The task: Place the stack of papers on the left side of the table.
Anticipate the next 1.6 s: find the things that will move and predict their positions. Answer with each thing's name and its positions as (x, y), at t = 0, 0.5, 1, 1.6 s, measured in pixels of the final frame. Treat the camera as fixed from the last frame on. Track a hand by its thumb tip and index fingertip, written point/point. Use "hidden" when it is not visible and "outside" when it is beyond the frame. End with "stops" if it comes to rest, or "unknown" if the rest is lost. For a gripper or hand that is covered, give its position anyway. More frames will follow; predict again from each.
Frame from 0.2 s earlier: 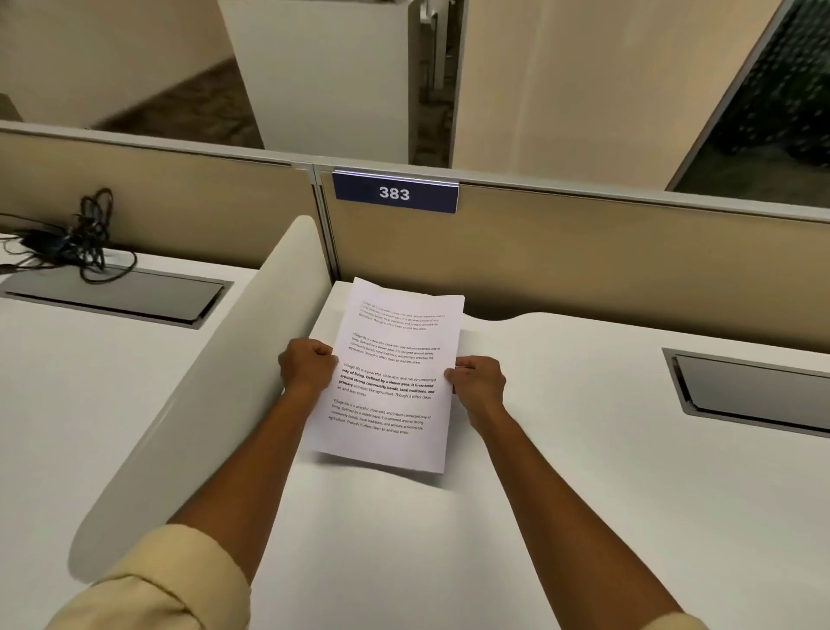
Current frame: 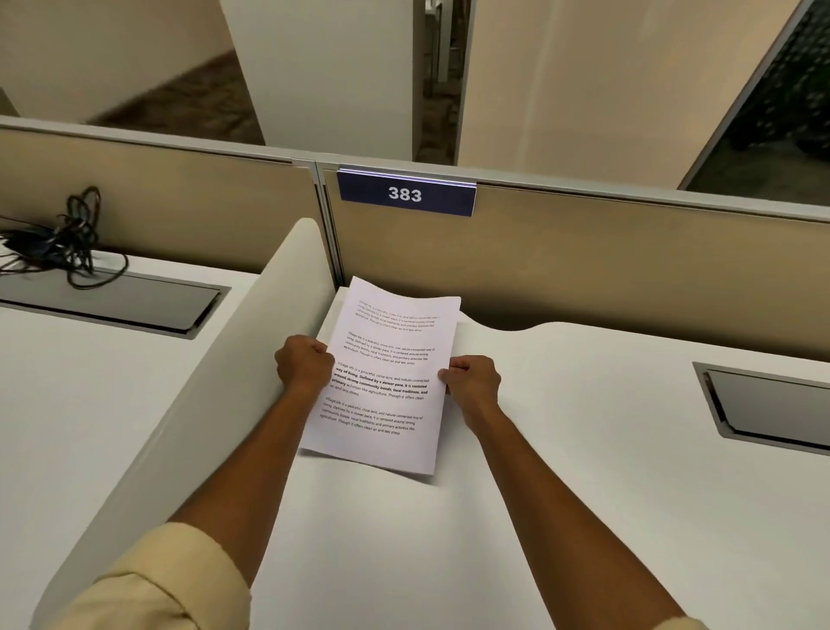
right hand: (443, 374)/(440, 374) (431, 360)/(428, 365) (427, 361)/(432, 364) (432, 350)/(434, 357)

